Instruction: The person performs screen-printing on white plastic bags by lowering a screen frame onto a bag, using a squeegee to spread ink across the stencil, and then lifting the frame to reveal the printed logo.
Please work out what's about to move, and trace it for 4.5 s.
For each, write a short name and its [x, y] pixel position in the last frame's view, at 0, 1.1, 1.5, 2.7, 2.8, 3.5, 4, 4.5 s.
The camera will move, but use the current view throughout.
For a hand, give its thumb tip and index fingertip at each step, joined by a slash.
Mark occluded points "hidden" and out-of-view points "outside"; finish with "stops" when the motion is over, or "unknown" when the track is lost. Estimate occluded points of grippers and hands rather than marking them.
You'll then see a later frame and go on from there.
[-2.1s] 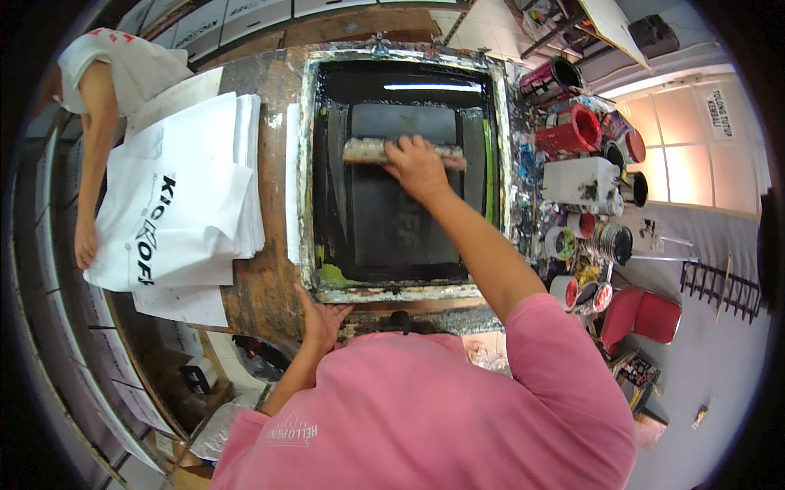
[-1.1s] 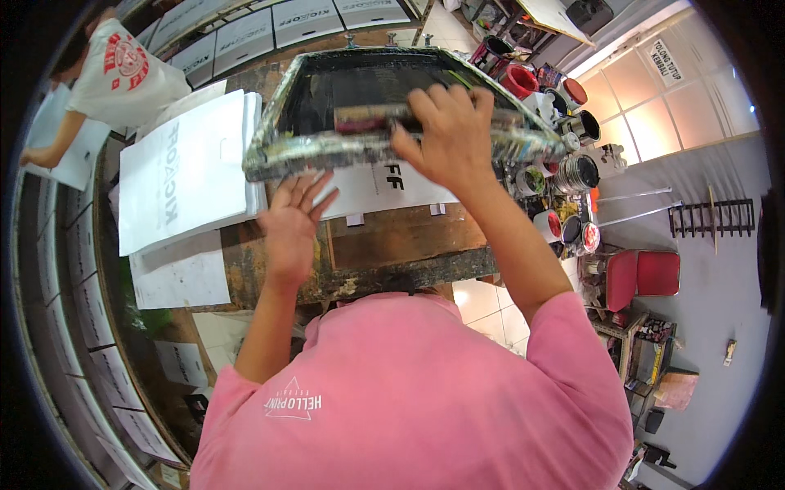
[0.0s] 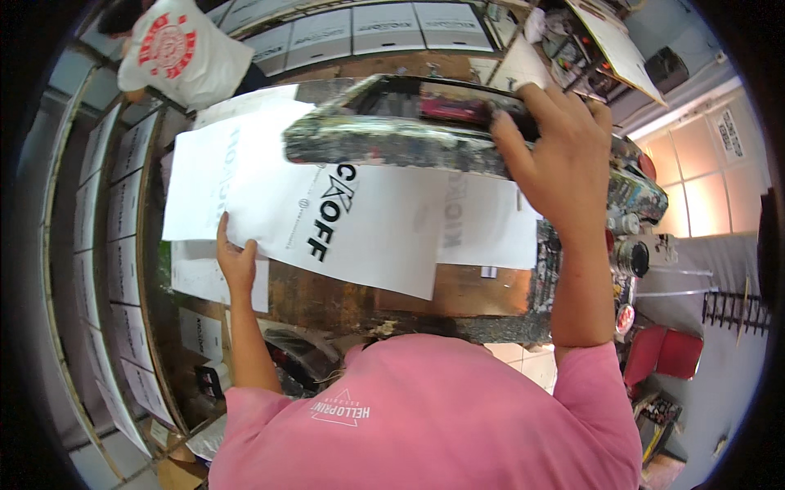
ink-stained wooden squeegee: [503, 114] [494, 116] [493, 114] [448, 203] [449, 234] [453, 273] [490, 199] [494, 113]
hinged screen-printing frame: [466, 129] [472, 147] [460, 145] [447, 196] [446, 195] [457, 199] [468, 190] [477, 135]
white KICKOFF plastic bag: [337, 208] [263, 203] [263, 203] [263, 203] [263, 203] hidden hidden hidden
white KICKOFF plastic bag: [466, 218] [442, 210] [437, 205] hidden hidden hidden [438, 259] [452, 217]
left hand: [251, 241]/[228, 213] [484, 288]/[486, 251] [487, 284]/[486, 241] [338, 278]/[367, 283] [339, 277]/[368, 283] [333, 273]/[370, 269] [408, 265]/[375, 227] [393, 224]/[380, 196]
right hand: [494, 117]/[519, 99] [501, 122]/[529, 122] [502, 121]/[527, 112] [436, 216]/[437, 196] [436, 247]/[437, 225] [438, 284]/[447, 266] [469, 208]/[488, 186] [488, 117]/[509, 106]

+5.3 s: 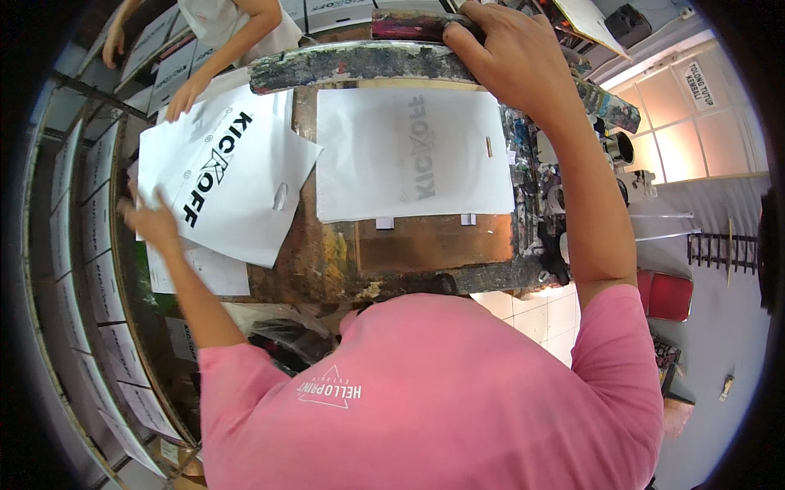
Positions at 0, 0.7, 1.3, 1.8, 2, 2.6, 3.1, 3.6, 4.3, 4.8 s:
ink-stained wooden squeegee: [451, 27] [471, 43] [476, 46] [477, 52] [471, 52] [462, 51] [450, 39] [428, 219] [409, 106] [432, 199]
hinged screen-printing frame: [435, 61] [458, 74] [461, 74] [462, 82] [457, 81] [451, 83] [434, 70] [417, 145] [413, 153] [419, 146]
left hand: [153, 192]/[131, 181] [446, 220]/[450, 207] [449, 218]/[450, 211] [463, 232]/[461, 197] [462, 236]/[457, 200] [466, 244]/[457, 202] [473, 242]/[458, 190] [300, 243]/[340, 245] [309, 248]/[340, 257] [307, 246]/[344, 248]
right hand: [455, 29]/[482, 38] [446, 30]/[475, 47] [450, 35]/[470, 45] [448, 45]/[468, 53] [444, 44]/[467, 53] [444, 44]/[472, 59] [452, 41]/[475, 28] [417, 233]/[419, 214] [393, 117]/[396, 102] [414, 208]/[421, 195]

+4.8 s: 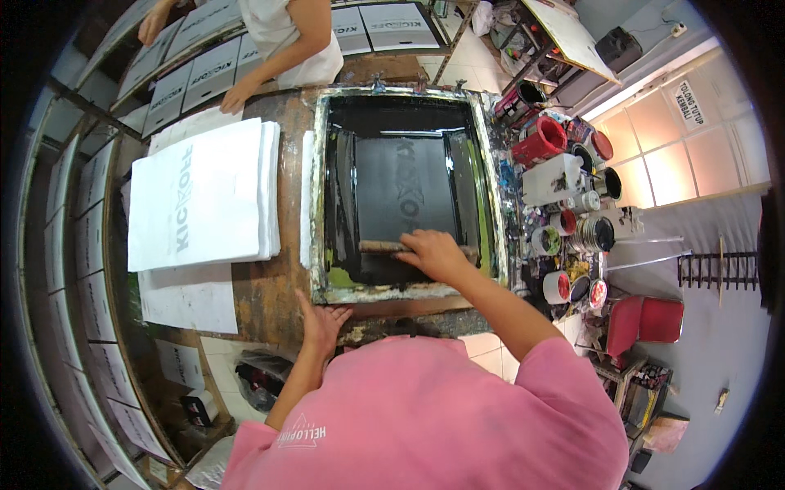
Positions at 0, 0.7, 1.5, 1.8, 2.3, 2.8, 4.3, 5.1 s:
ink-stained wooden squeegee: [417, 249] [440, 153] [437, 92] [439, 104] [445, 108] [412, 170] [413, 273] [419, 150]
hinged screen-printing frame: [407, 192] [415, 170] [413, 122] [415, 132] [419, 139] [403, 191] [406, 198] [404, 167]
white KICKOFF plastic bag: hidden [390, 245] [389, 206] [301, 213] [216, 215] [216, 215] hidden hidden
left hand: [295, 288]/[331, 289] [363, 270]/[331, 237] [327, 239]/[310, 213] [211, 250]/[193, 222] [347, 244]/[322, 189] [295, 287]/[331, 290] [295, 287]/[323, 283] [371, 275]/[332, 244]
right hand: [398, 257]/[406, 244] [419, 159]/[445, 139] [420, 97]/[451, 92] [428, 104]/[454, 95] [434, 108]/[457, 62] [403, 177]/[395, 162] [394, 287]/[400, 270] [403, 155]/[432, 139]

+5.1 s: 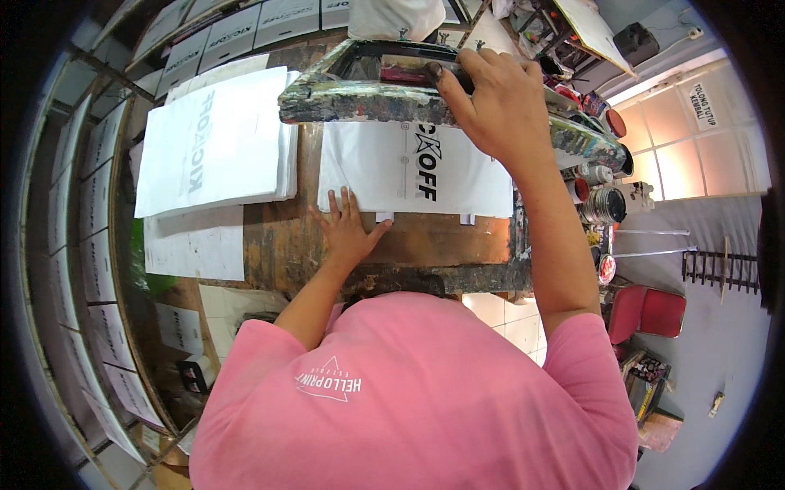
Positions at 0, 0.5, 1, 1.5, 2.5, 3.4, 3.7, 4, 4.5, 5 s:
ink-stained wooden squeegee: [454, 76] [456, 27] [458, 38] [457, 36] [451, 23] [441, 205] [425, 226] [420, 157] [425, 122] [451, 186]
hinged screen-printing frame: [439, 91] [445, 49] [443, 56] [437, 63] [434, 50] [429, 140] [424, 145] [420, 150] [421, 145] [435, 128]
white KICKOFF plastic bag: [415, 162] [413, 129] [252, 154] [229, 146] [229, 146] [229, 146] [229, 146] [229, 146] [229, 146] hidden
left hand: [387, 224]/[350, 192] [334, 169]/[321, 147] [174, 198]/[159, 187] [436, 199]/[440, 174] [455, 212]/[459, 187] [289, 226]/[337, 223] [313, 226]/[347, 235] [311, 233]/[342, 246] [312, 231]/[344, 240] [275, 222]/[331, 202]
right hand: [440, 77]/[465, 70] [439, 25]/[468, 26] [443, 33]/[474, 37] [447, 39]/[468, 25] [449, 24]/[485, 35] [424, 214]/[425, 191] [408, 237]/[408, 214] [403, 169]/[405, 149] [405, 127]/[412, 119] [425, 197]/[440, 175]

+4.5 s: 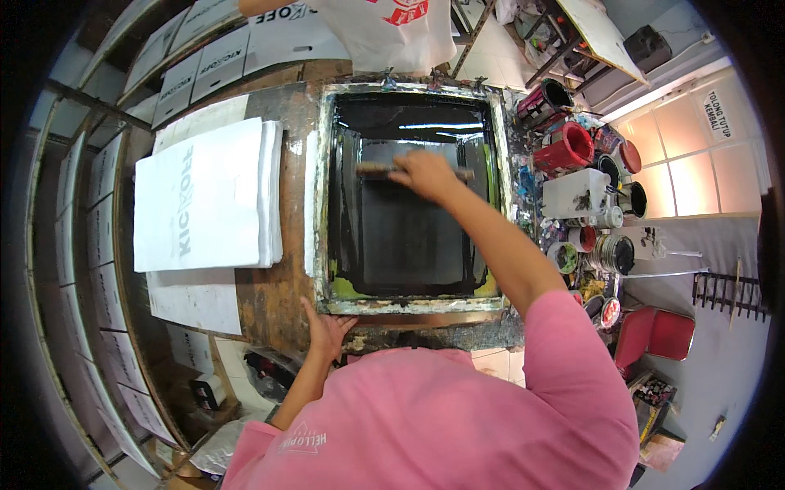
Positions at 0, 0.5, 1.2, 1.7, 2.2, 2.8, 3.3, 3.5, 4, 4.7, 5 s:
ink-stained wooden squeegee: [415, 171] [428, 278] [430, 150] [435, 132] [431, 170] [429, 272] [413, 127] [412, 146] [415, 279] [426, 286] [424, 211]
hinged screen-printing frame: [412, 194] [409, 212] [407, 184] [413, 165] [396, 184] [394, 201] [411, 196] [409, 198] [410, 198] [409, 221] [404, 216]
white KICKOFF plastic bag: hidden hidden [381, 272] [400, 232] [266, 237] [222, 221] stops
left hand: [300, 296]/[337, 295] [255, 312]/[312, 280] [367, 287]/[332, 252] [358, 232]/[342, 209] [197, 268]/[179, 245] [285, 305]/[324, 279] [310, 299]/[336, 294] [309, 301]/[334, 297] [304, 293]/[333, 291] [270, 309]/[312, 286] [360, 272]/[320, 234]
right hand: [392, 179]/[400, 168] [401, 288]/[415, 268] [401, 156]/[445, 141] [405, 138]/[453, 123] [415, 177]/[449, 153] [433, 284]/[418, 259] [400, 135]/[395, 120] [396, 160]/[397, 143] [401, 294]/[398, 272] [399, 298]/[410, 276] [401, 223]/[425, 190]

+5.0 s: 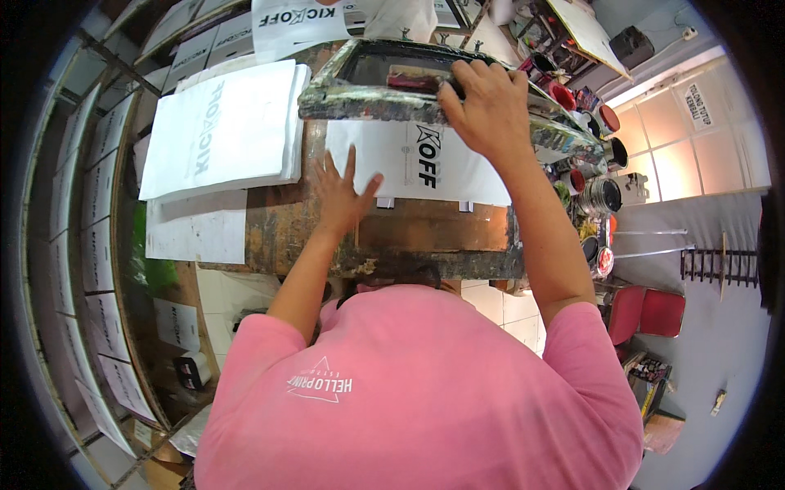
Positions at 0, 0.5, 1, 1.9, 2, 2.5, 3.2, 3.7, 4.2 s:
ink-stained wooden squeegee: [456, 85] [460, 38] [462, 18] [445, 169] [443, 180] [423, 177] [423, 89] [445, 184] [463, 59]
hinged screen-printing frame: [442, 88] [446, 55] [446, 33] [431, 114] [432, 118] [423, 142] [422, 141] [436, 122] [446, 71]
white KICKOFF plastic bag: [417, 157] [418, 138] [362, 144] [248, 137] stops
left hand: [381, 179]/[346, 147] [394, 195]/[361, 165] [261, 173]/[244, 143] [296, 180]/[347, 183] [301, 187]/[349, 193] [319, 214]/[345, 227] [311, 216]/[342, 228] [295, 200]/[343, 205] [379, 207]/[348, 177]
right hand: [441, 88]/[456, 74] [446, 37]/[468, 37] [446, 16]/[471, 17] [431, 180]/[432, 155] [429, 189]/[430, 167] [409, 191]/[409, 170] [405, 94]/[412, 87] [427, 192]/[439, 172] [447, 61]/[466, 53]

